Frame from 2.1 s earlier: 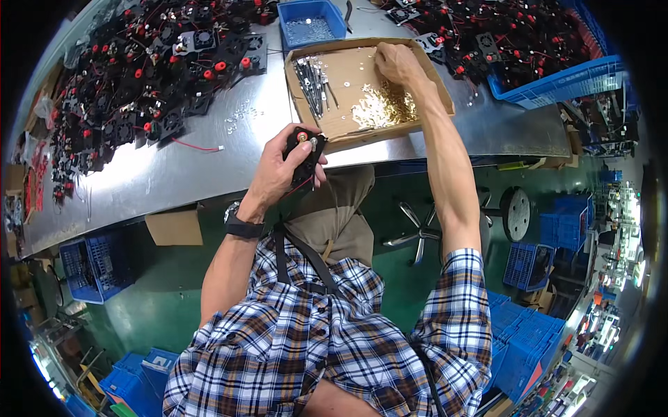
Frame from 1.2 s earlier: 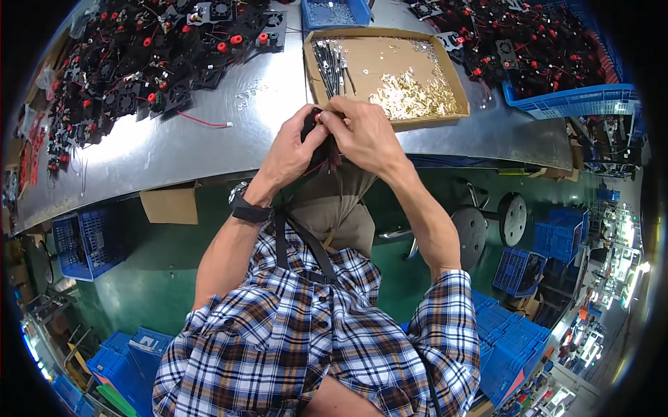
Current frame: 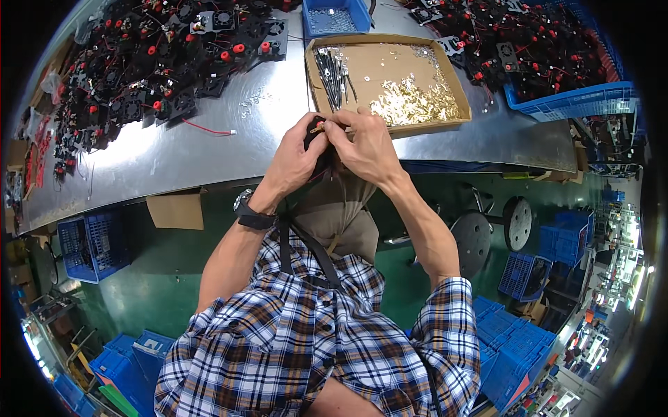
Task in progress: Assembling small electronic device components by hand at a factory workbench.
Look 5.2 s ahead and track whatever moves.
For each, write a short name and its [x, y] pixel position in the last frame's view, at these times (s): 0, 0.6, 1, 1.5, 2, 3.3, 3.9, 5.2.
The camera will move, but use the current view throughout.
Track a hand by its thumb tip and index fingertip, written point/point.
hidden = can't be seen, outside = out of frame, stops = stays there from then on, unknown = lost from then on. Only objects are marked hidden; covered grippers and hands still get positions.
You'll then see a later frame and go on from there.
black fan module with red knob and wires: [318, 141] [319, 140] [319, 140] [320, 142] [319, 142] [297, 147] hidden hidden
left hand: [328, 132]/[331, 127] [326, 133]/[330, 125] [327, 136]/[332, 126] [330, 134]/[333, 125] [329, 133]/[330, 126] [303, 130]/[308, 123] [184, 69]/[180, 39] [266, 136]/[264, 109]
right hand: [328, 126]/[329, 119] [328, 128]/[328, 123] [335, 134]/[331, 123] [329, 130]/[335, 128] [329, 130]/[328, 121] [384, 124]/[385, 99] [436, 39]/[448, 48] [352, 88]/[356, 86]

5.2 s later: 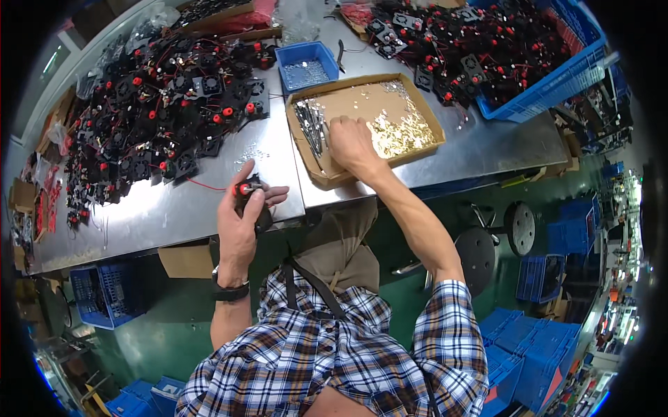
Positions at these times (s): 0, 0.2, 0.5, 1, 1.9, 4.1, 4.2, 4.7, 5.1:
black fan module with red knob and wires: [254, 201] [257, 192] [276, 188] [277, 186] [246, 202] [252, 195] [253, 195] [270, 198] [274, 192]
left hand: [257, 190]/[254, 165] [251, 178]/[255, 160] [283, 179]/[279, 161] [289, 183]/[282, 163] [255, 197]/[252, 188] [263, 189]/[260, 182] [263, 188]/[260, 182] [280, 191]/[278, 180] [286, 186]/[284, 176]
right hand: [331, 133]/[335, 130] [333, 135]/[334, 134] [336, 129]/[337, 125] [310, 188]/[305, 177] [282, 159]/[277, 152] [261, 178]/[266, 176] [261, 178]/[266, 177] [330, 143]/[326, 132] [387, 111]/[389, 111]

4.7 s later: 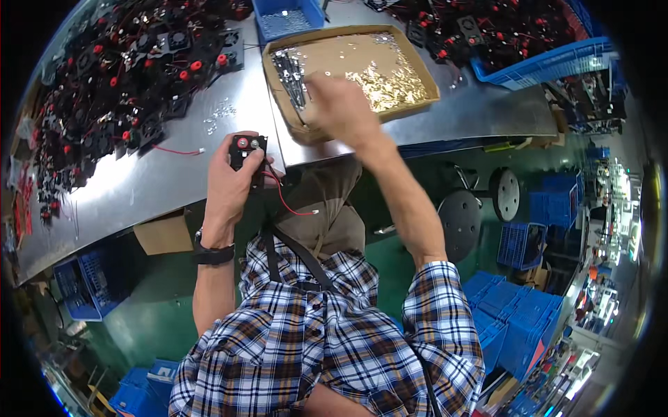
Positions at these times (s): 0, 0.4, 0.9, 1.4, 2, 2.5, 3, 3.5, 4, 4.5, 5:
black fan module with red knob and wires: [248, 157] [252, 151] [258, 149] [256, 148] [254, 148] [256, 149] [255, 150] [258, 149] stops
left hand: [259, 149]/[257, 138] [266, 144]/[264, 133] [271, 142]/[269, 133] [269, 142]/[267, 135] [269, 142]/[267, 133] [270, 145]/[268, 135] [268, 146]/[267, 133] [272, 146]/[270, 132] stops
right hand: [316, 96]/[312, 84] [378, 66]/[380, 66] [309, 104]/[309, 100] [270, 129]/[275, 129] [274, 139]/[266, 132] [266, 138]/[275, 134] [286, 140]/[305, 138] [347, 100]/[346, 96] [341, 102]/[348, 102] [348, 85]/[353, 85] [273, 122]/[274, 124]

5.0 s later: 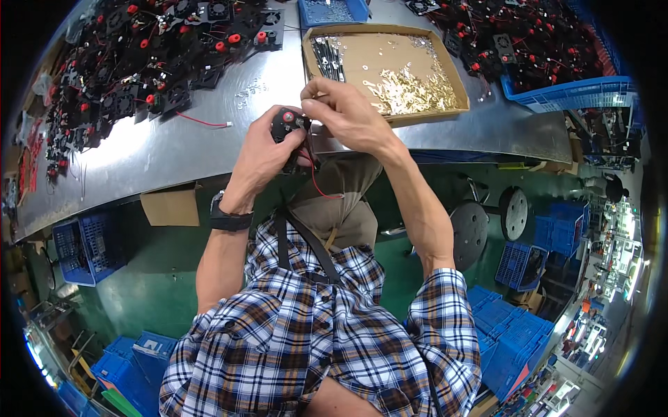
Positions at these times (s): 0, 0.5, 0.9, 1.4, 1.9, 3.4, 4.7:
left hand: [304, 130]/[302, 118] [305, 133]/[306, 116] [304, 131]/[307, 118] [292, 122]/[299, 115] [293, 123]/[300, 116] [299, 126]/[299, 119] [300, 128]/[300, 115]
right hand: [306, 105]/[306, 108] [286, 115]/[282, 114] [383, 57]/[380, 53] [415, 48]/[413, 41] [405, 44]/[406, 44] [293, 114]/[299, 112] [306, 128]/[294, 112]

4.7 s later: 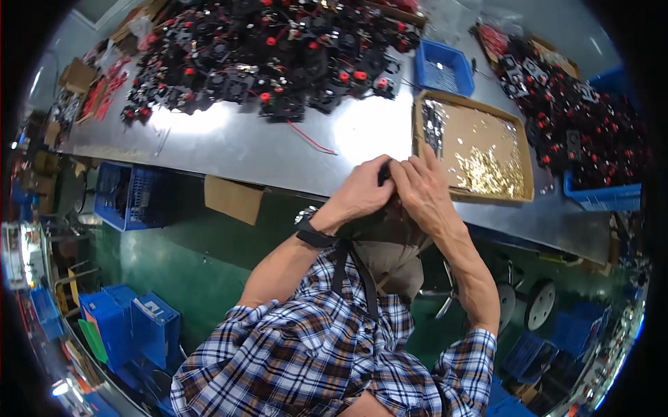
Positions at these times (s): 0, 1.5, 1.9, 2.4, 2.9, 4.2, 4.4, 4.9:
black fan module with red knob and wires: [387, 180] [356, 162] hidden hidden hidden hidden hidden hidden
black fan module with red knob and wires: hidden hidden [547, 162] [553, 162] [419, 218] [388, 180] [389, 181] [367, 178]
short black wire with ring terminal: hidden hidden hidden hidden hidden [406, 183] [405, 184] [384, 185]
left hand: [393, 178]/[394, 166] [357, 141]/[357, 126] [279, 62]/[257, 32] [303, 122]/[304, 103] [423, 236]/[435, 200] [400, 179]/[400, 159] [401, 181]/[400, 161] [380, 176]/[377, 164]
right hand: [399, 180]/[394, 163] [454, 184]/[457, 180] [534, 163]/[546, 159] [554, 157]/[549, 161] [430, 217]/[423, 207] [414, 201]/[420, 196] [413, 200]/[418, 195] [401, 192]/[403, 187]

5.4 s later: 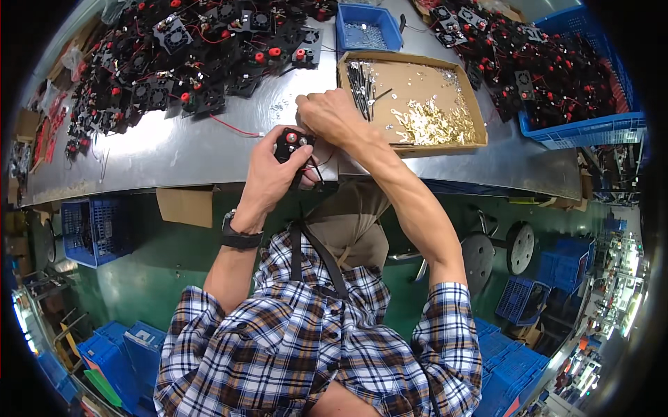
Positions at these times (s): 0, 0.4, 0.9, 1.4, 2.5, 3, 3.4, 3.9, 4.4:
black fan module with red knob and wires: [295, 150] [295, 150] [295, 148] [294, 150] [327, 152] stops
left hand: [309, 146]/[306, 140] [310, 146]/[307, 138] [312, 148]/[309, 139] [310, 148]/[309, 141] [342, 154]/[341, 140] [346, 153]/[345, 143] [345, 153]/[345, 144] [343, 150]/[343, 141] [337, 152]/[340, 138]
right hand: [308, 112]/[310, 108] [304, 96]/[308, 96] [318, 140]/[318, 137] [309, 140]/[312, 136] [426, 98]/[427, 97] [360, 134]/[361, 131] [346, 142]/[350, 143] [347, 154]/[343, 140] [342, 155]/[353, 148]

